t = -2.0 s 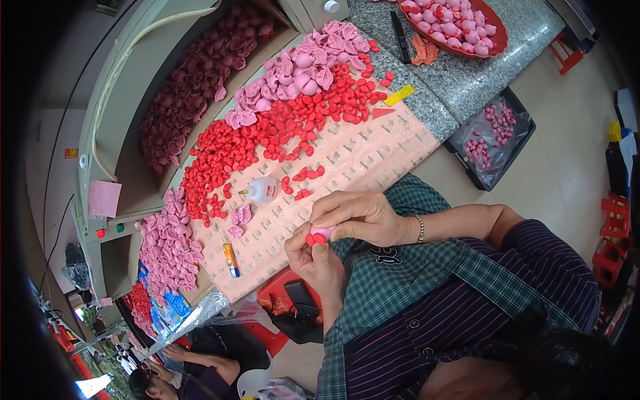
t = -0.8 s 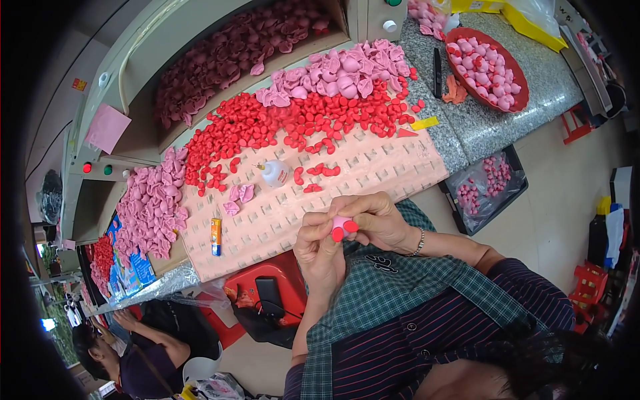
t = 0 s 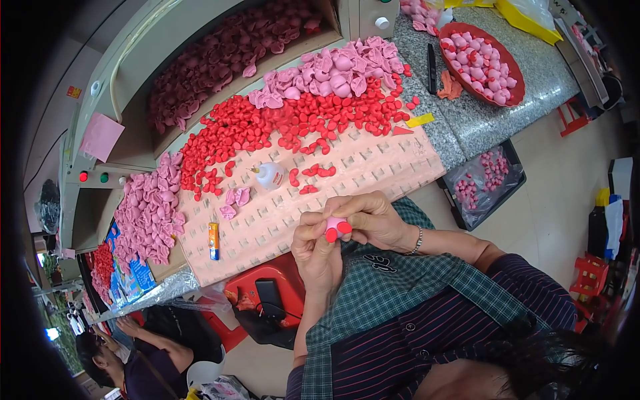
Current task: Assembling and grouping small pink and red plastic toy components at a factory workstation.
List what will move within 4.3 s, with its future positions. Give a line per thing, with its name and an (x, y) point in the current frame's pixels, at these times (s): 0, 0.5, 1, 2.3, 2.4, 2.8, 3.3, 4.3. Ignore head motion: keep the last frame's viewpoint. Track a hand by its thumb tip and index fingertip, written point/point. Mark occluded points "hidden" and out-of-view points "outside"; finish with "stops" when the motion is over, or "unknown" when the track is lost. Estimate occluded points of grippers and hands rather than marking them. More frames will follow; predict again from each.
left hand: (328, 236)/(322, 228) (321, 230)/(316, 217) (328, 232)/(321, 224) (336, 229)/(299, 206) (338, 229)/(302, 211) (336, 231)/(304, 219) (333, 228)/(322, 217) (335, 240)/(322, 229)
right hand: (350, 220)/(336, 217) (341, 211)/(327, 211) (343, 230)/(334, 215) (343, 237)/(325, 203) (340, 232)/(326, 195) (339, 236)/(324, 213) (342, 226)/(325, 207) (350, 226)/(340, 217)

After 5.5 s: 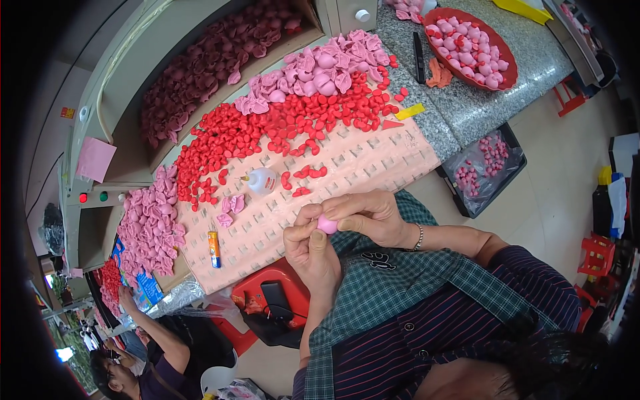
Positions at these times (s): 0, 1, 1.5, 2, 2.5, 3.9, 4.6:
left hand: (319, 234)/(312, 228) (329, 243)/(321, 229) (325, 245)/(319, 233) (326, 243)/(322, 234) (320, 243)/(315, 223) (314, 218)/(316, 204) (302, 218)/(308, 201)
right hand: (340, 225)/(329, 217) (342, 238)/(331, 222) (340, 239)/(331, 229) (341, 238)/(333, 226) (340, 240)/(328, 227) (340, 199)/(326, 203) (336, 212)/(317, 202)

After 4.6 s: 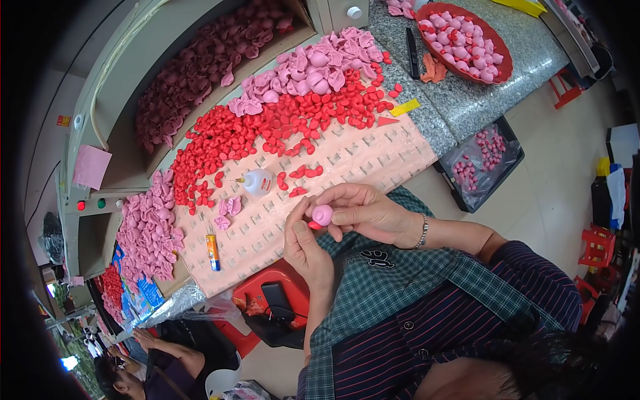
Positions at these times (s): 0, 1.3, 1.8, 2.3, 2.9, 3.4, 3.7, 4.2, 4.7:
pink toy figure with red feet: (321, 216) hidden hidden hidden (481, 57) (480, 63) (481, 64) (477, 65) hidden
left hand: (301, 220)/(306, 202) (313, 213)/(309, 207) (320, 208)/(315, 204) (322, 204)/(318, 200) (319, 203)/(317, 202) (318, 210)/(318, 206) (323, 205)/(322, 204) (320, 206)/(321, 203) (328, 206)/(328, 202)
right hand: (335, 213)/(315, 203) (428, 120)/(427, 108) (430, 112)/(431, 105) (431, 110)/(433, 107) (480, 65)/(483, 58) (477, 73)/(479, 71) (484, 76)/(483, 73) (481, 78)/(479, 72) (469, 78)/(473, 72)

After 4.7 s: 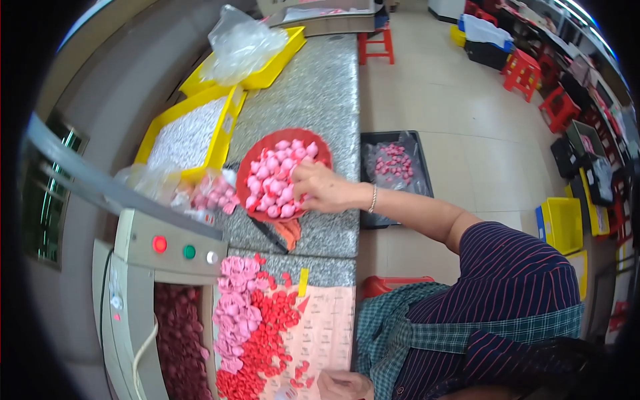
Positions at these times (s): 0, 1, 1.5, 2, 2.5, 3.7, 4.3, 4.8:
pink plastic half shell: hidden hidden hidden hidden (250, 318) (314, 376) (319, 376) (320, 376)
left hand: (329, 373)/(327, 371) (329, 372)/(326, 371) (328, 369)/(325, 366) (331, 371)/(326, 370) (330, 379)/(321, 380) (319, 385)/(311, 383) (323, 380)/(314, 375) (319, 386)/(309, 384)
right hand: (306, 206)/(303, 199) (301, 172)/(296, 166) (326, 333)/(316, 334) (266, 300)/(258, 298) (253, 315)/(247, 315) (316, 374)/(307, 377) (322, 375)/(312, 376) (324, 377)/(315, 375)

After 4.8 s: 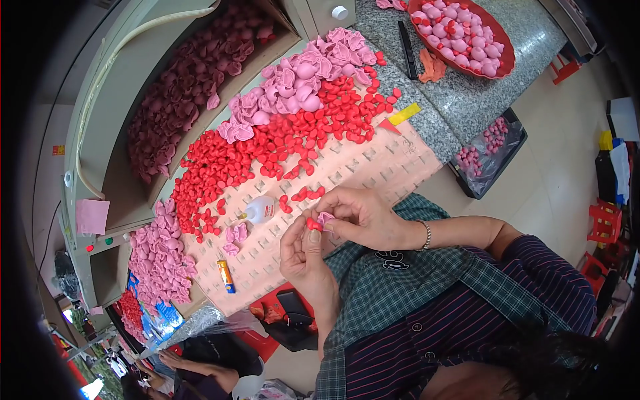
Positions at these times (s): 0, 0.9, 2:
right hand: (329, 224)/(321, 213) (326, 238)/(312, 226) (332, 234)/(318, 225)

